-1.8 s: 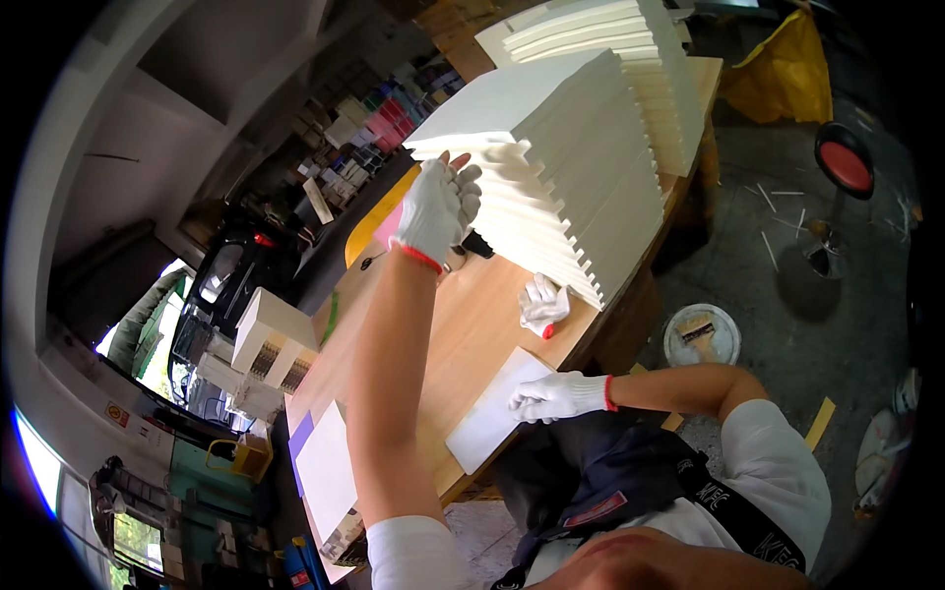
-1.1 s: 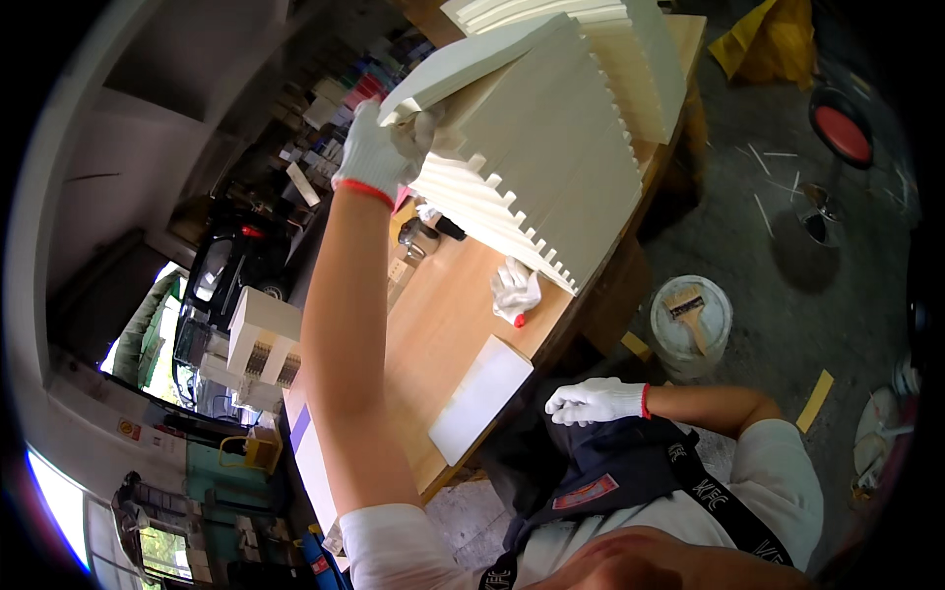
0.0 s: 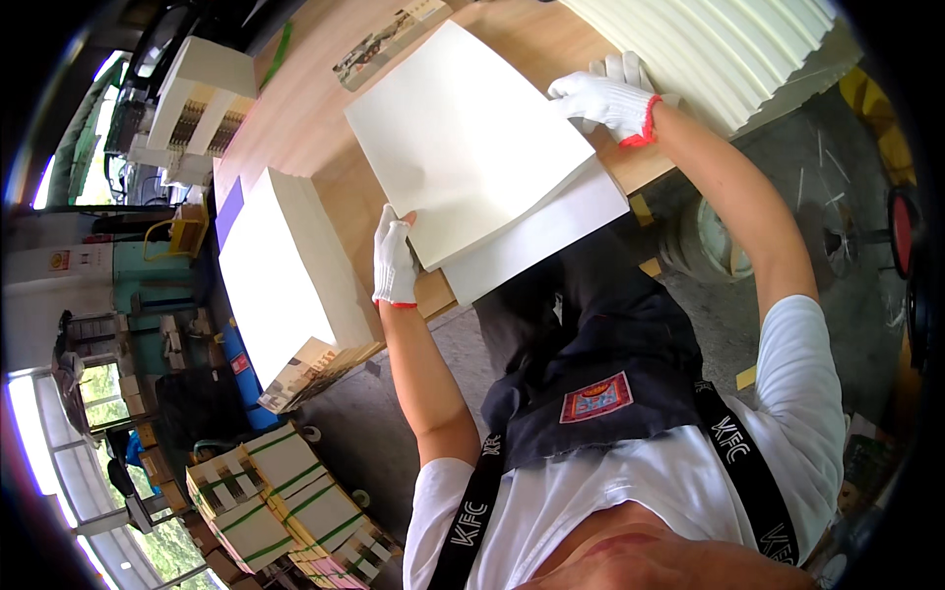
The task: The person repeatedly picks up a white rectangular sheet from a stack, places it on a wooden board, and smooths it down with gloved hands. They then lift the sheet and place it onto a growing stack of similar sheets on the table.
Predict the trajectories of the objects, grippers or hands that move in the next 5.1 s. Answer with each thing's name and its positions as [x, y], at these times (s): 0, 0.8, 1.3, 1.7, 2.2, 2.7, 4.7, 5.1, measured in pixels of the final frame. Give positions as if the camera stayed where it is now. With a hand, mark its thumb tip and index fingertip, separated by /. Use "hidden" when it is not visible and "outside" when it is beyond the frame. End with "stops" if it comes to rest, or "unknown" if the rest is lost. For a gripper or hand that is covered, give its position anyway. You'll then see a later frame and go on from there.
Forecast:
printed paper spine strip: [539, 236] [525, 239] [523, 239] [531, 237] [523, 240] [524, 238] [536, 205] [519, 196]
left hand: [404, 222]/[403, 198] [460, 276]/[431, 261] [461, 275]/[433, 263] [461, 274]/[430, 244] [461, 274]/[437, 265] [460, 273]/[433, 261] [477, 249]/[481, 231] [463, 224]/[440, 224]
right hand: [541, 109]/[561, 116] [588, 204]/[597, 133] [596, 201]/[600, 134] [594, 202]/[601, 133] [590, 201]/[601, 131] [593, 197]/[599, 130] [542, 176]/[597, 163] [550, 168]/[564, 161]

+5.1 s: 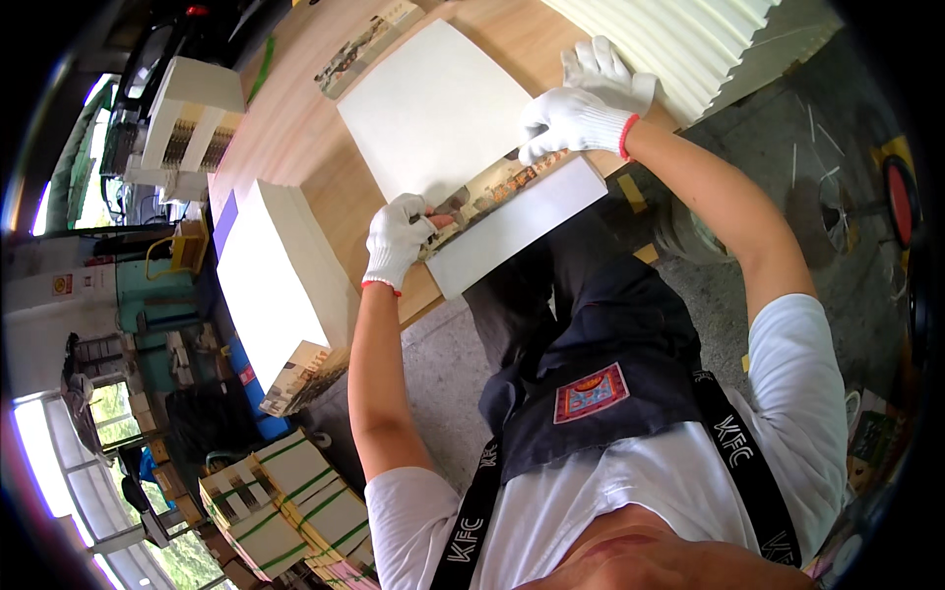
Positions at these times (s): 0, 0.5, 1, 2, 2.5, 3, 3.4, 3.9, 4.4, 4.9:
white paper block: [440, 125] [442, 122] [441, 118] [414, 115] [436, 112] [427, 128] [428, 126] [425, 114] [357, 167] [250, 306]
spare white glove with red cuff: [605, 74] [605, 74] [598, 103] [452, 252] [453, 249] [579, 111] [611, 109] stops
printed paper spine strip: [495, 189] [488, 192] [492, 192] [527, 167] [533, 169] [513, 169] [483, 193] [476, 172] [408, 230] [302, 350]
left hand: [447, 221]/[425, 222] [456, 226]/[445, 169] [451, 212]/[515, 171] [495, 187]/[496, 157] [469, 202]/[495, 160] [501, 180]/[511, 156] [442, 245]/[461, 234] [434, 185]/[437, 178] [343, 256]/[337, 249] [267, 386]/[267, 382]
right hand: [527, 159]/[541, 151] [535, 152]/[538, 149] [604, 85]/[598, 62] [456, 246]/[447, 239] [466, 247]/[467, 239] [578, 108]/[566, 93] [577, 146]/[544, 137] [531, 63]/[531, 59] [469, 88]/[460, 90] [285, 249]/[308, 219]

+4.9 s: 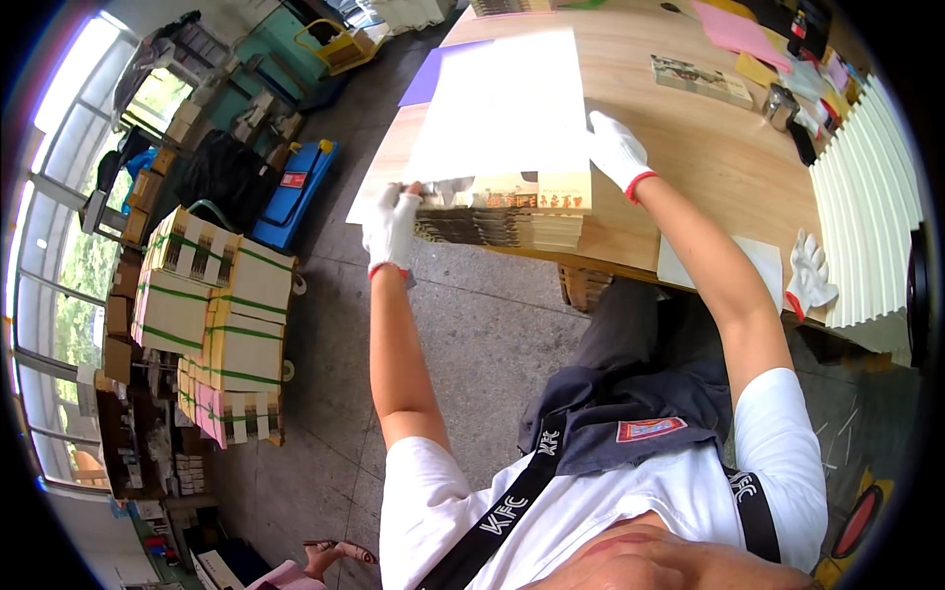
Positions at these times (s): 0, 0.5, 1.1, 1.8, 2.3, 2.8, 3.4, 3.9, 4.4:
white paper block: [505, 115] [508, 121] [554, 110] stops
white paper block: hidden hidden hidden hidden hidden [862, 131] [735, 197] stops
spare white glove with red cuff: [808, 274] [808, 274] [808, 274] [808, 274] [808, 274] [808, 274] [808, 274] [816, 266] [811, 235]
printed paper spine strip: [746, 265] [746, 265] [746, 265] [746, 265] [746, 265] [746, 265] [746, 265] [746, 265] [730, 278]
left hand: [410, 184]/[401, 183] [415, 180]/[415, 186] [831, 193]/[852, 139] unknown
right hand: [567, 120]/[588, 124] [574, 136]/[592, 144] [668, 243]/[664, 234] [742, 302]/[729, 297] [749, 322]/[734, 317] [811, 270]/[787, 274] [771, 216]/[764, 223] [786, 292]/[791, 267] [748, 298]/[781, 268]

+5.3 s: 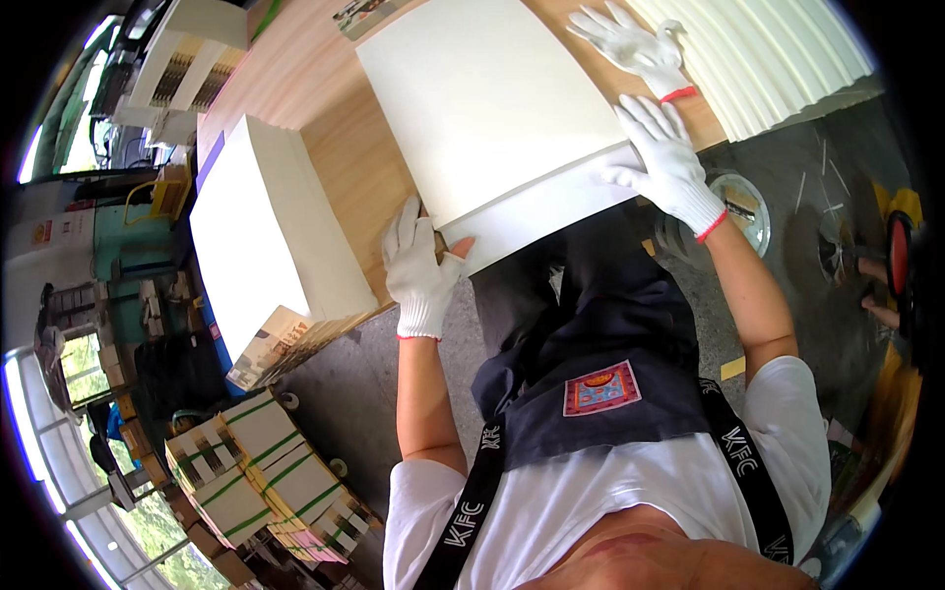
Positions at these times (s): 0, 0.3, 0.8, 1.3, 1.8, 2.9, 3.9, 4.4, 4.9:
white paper block: [484, 106] [482, 105] [484, 110] [486, 105] [488, 92] [474, 82] [473, 64] [470, 61] [462, 59]
spare white glove with red cuff: [635, 49] [635, 49] [635, 49] [635, 49] [635, 49] [635, 49] [617, 25] [582, 126] [445, 212]
printed paper spine strip: [539, 208] [537, 208] [539, 204] [541, 206] [601, 180] [531, 161] [524, 160] [506, 171] [521, 162]
left hand: [468, 241]/[428, 215] [469, 240]/[427, 216] [468, 243]/[428, 214] [464, 239]/[431, 202] [587, 215]/[571, 171] [468, 186]/[441, 186] [476, 183]/[568, 145] [481, 176]/[542, 137] [515, 157]/[554, 133]
right hand: [606, 171]/[622, 103] [609, 168]/[624, 101] [608, 171]/[623, 102] [610, 164]/[624, 98] [620, 145]/[630, 95] [570, 131]/[579, 127] [605, 43]/[607, 32] [600, 160]/[581, 150] [450, 217]/[444, 211]

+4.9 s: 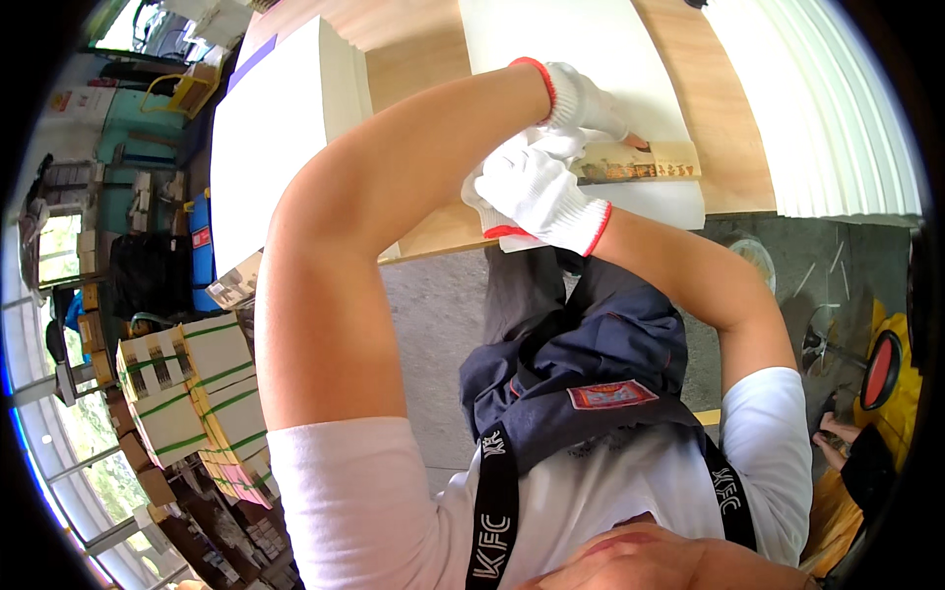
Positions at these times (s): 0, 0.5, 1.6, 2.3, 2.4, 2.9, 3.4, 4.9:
white paper block: [569, 44] [570, 51] [594, 72] [503, 66] [434, 60] [252, 181] [261, 158] [264, 148]
spare white glove with red cuff: [502, 184] [499, 192] [727, 120] stops
printed paper spine strip: [605, 164] [601, 165] [610, 164] [528, 161] [464, 200] [273, 266] [284, 247] hidden
left hand: [587, 156]/[627, 147] [558, 150]/[631, 151] [494, 173]/[509, 168] [423, 153]/[406, 119] [353, 204]/[331, 158] [216, 277]/[224, 273] [227, 264]/[235, 263] unknown
right hand: [501, 191]/[497, 183] [501, 195]/[493, 187] [682, 162]/[665, 141] [624, 70]/[610, 64] [599, 56]/[587, 47] [304, 141]/[345, 117] [330, 131]/[356, 115] [685, 219]/[668, 212]

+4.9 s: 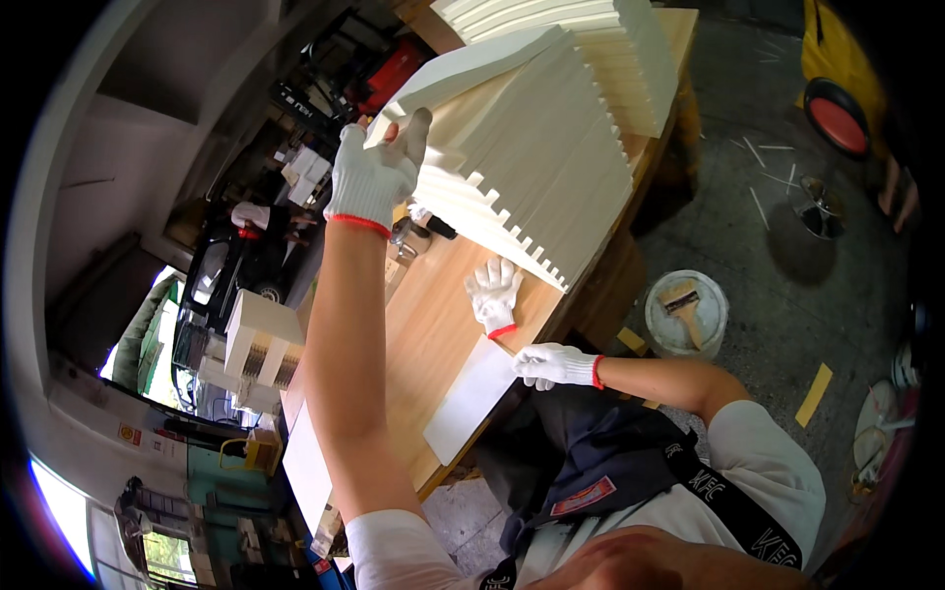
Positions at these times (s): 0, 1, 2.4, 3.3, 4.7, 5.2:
white paper block: [470, 66] [414, 338] [432, 362] [435, 362] [435, 365] [426, 364]
left hand: [358, 119]/[396, 120] [366, 388]/[373, 370] [453, 446]/[436, 445] [421, 407]/[411, 416] [457, 451]/[424, 435] [489, 423]/[463, 399]
right hand: [518, 369]/[519, 372] [494, 284]/[490, 275] [516, 370]/[502, 321] [509, 371]/[503, 318] [515, 377]/[509, 321] [511, 346]/[500, 310]

